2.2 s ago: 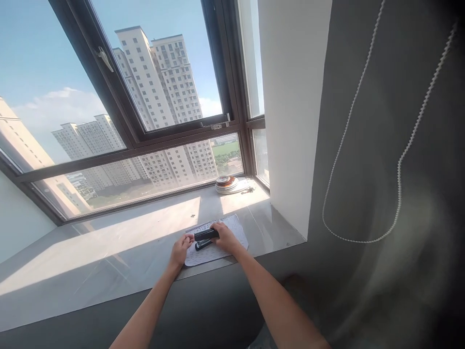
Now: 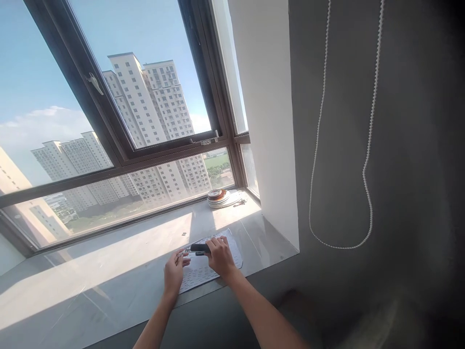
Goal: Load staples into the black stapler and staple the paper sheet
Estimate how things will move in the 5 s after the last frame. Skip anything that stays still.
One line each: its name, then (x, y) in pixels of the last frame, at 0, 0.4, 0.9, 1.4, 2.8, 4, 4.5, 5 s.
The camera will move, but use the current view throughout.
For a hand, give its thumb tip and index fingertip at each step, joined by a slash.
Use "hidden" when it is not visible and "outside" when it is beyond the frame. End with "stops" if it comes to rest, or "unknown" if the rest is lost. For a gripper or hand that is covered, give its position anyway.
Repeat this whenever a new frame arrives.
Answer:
small metal staple strip: (184, 234) (184, 234) (184, 234) (184, 234) hidden (184, 242) (191, 250) (192, 251)
left hand: (184, 252)/(185, 250) (198, 262)/(201, 264) (196, 261)/(197, 269) (194, 261)/(198, 268) unknown
right hand: (207, 252)/(205, 247) (204, 252)/(200, 241) (200, 261)/(194, 262) (199, 259)/(196, 259) (243, 221)/(241, 220) (239, 234)/(239, 228) stops

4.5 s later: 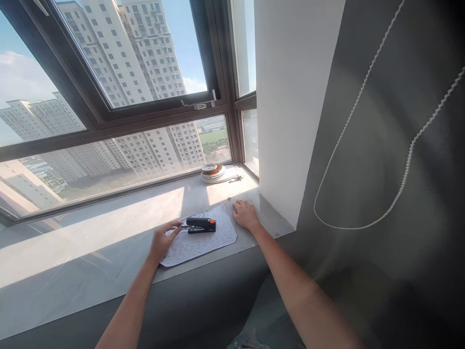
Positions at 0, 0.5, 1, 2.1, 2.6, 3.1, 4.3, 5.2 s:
black stapler with orange button: (201, 225) (201, 225) (201, 225) (201, 225) (201, 225) (201, 225) (194, 226) (239, 215)
handwritten white paper sheets: (198, 239) (198, 239) (198, 239) (198, 239) (198, 239) (198, 239) (198, 239) (230, 229)
left hand: (182, 227)/(182, 224) (184, 229)/(186, 225) (184, 229)/(186, 226) (184, 230)/(186, 225) (184, 229)/(186, 225) (182, 229)/(184, 227) (185, 237)/(183, 223) (148, 243)/(149, 237)
right hand: (234, 211)/(232, 205) (234, 211)/(232, 206) (234, 211)/(232, 206) (235, 211)/(232, 207) (235, 211)/(232, 207) (235, 211)/(232, 207) (196, 229)/(193, 222) (238, 216)/(240, 215)

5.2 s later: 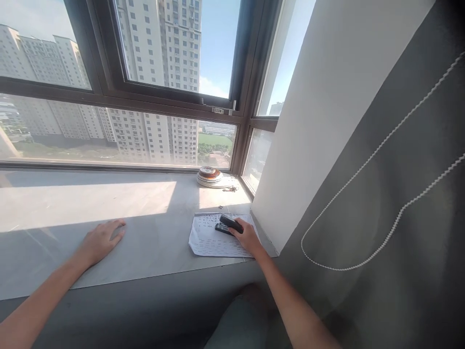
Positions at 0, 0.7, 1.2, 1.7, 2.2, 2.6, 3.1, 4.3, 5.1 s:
black stapler with orange button: (230, 226) (192, 230) (190, 230) (194, 231) (194, 231) (194, 231) (194, 231) (206, 206) (217, 204)
handwritten white paper sheets: (218, 238) (183, 248) (183, 247) (188, 245) (188, 245) (188, 245) (188, 245) (188, 245) (189, 233)
small metal staple strip: (220, 207) (220, 207) (220, 207) (220, 207) (211, 202) (190, 203) (162, 205) stops
left hand: (123, 232)/(125, 225) (197, 211)/(198, 211) (198, 215)/(197, 217) (200, 214)/(198, 217) (200, 214)/(198, 217) (199, 215)/(200, 216) (199, 215)/(201, 213) (198, 211)/(198, 214) (197, 204)/(193, 208)
right hand: (229, 227)/(230, 226) (192, 234)/(195, 228) (190, 234)/(192, 227) (214, 213)/(213, 213) (211, 203)/(210, 203) (181, 203)/(183, 203) (175, 205)/(164, 201) (208, 206)/(204, 201) (214, 202)/(216, 203)

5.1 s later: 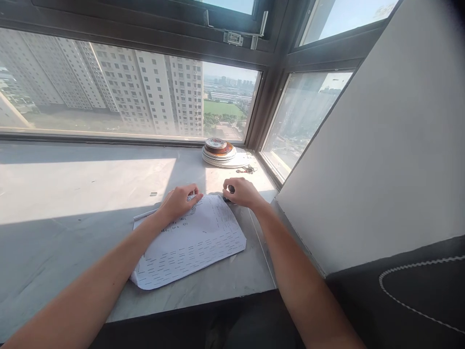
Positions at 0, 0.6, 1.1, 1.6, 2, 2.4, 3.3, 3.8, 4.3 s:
black stapler with orange button: (230, 193) (230, 198) (232, 197) (230, 197) (242, 177) (212, 197) (211, 205) (212, 184) (212, 181)
left hand: (202, 194)/(196, 197) (205, 198)/(203, 199) (207, 201)/(206, 200) (206, 204)/(206, 200) (209, 208)/(211, 197) (187, 193)/(192, 185) (190, 183)/(194, 185) (179, 172)/(189, 178) (182, 176)/(187, 179)
right hand: (226, 190)/(229, 192) (227, 183)/(232, 195) (215, 193)/(218, 197) (228, 200)/(232, 199) (240, 181)/(246, 180) (213, 203)/(222, 196) (222, 182)/(216, 191) (216, 187)/(207, 180) (215, 185)/(207, 181)

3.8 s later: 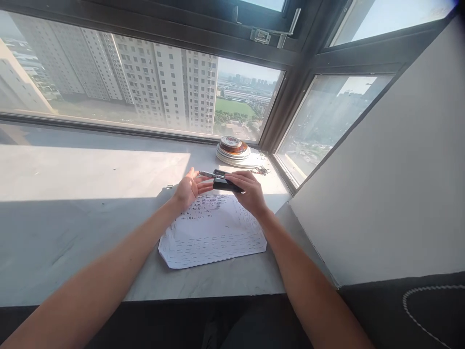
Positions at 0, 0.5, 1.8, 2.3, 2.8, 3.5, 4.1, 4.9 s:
black stapler with orange button: (227, 181) (227, 178) (231, 211) (170, 216) (128, 219) stops
right hand: (231, 184)/(223, 177) (230, 182)/(223, 177) (231, 223)/(236, 207) (164, 239)/(176, 213) (125, 243)/(139, 224) (122, 245)/(139, 234) stops

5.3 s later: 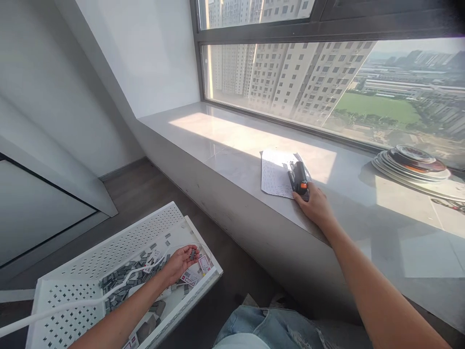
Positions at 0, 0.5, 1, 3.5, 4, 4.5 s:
black stapler with orange button: (300, 179) (301, 179) (300, 179) (312, 182) (353, 206) (388, 222)
gray block of staples: (193, 254) (195, 255) hidden hidden hidden (309, 230)
left hand: (196, 248)/(197, 249) (194, 260)/(197, 256) (200, 246)/(201, 244) unknown
right hand: (294, 193)/(301, 192) (295, 192)/(300, 188) (296, 192)/(299, 187) (309, 199)/(311, 191) (349, 223)/(352, 209) (383, 239)/(387, 226)

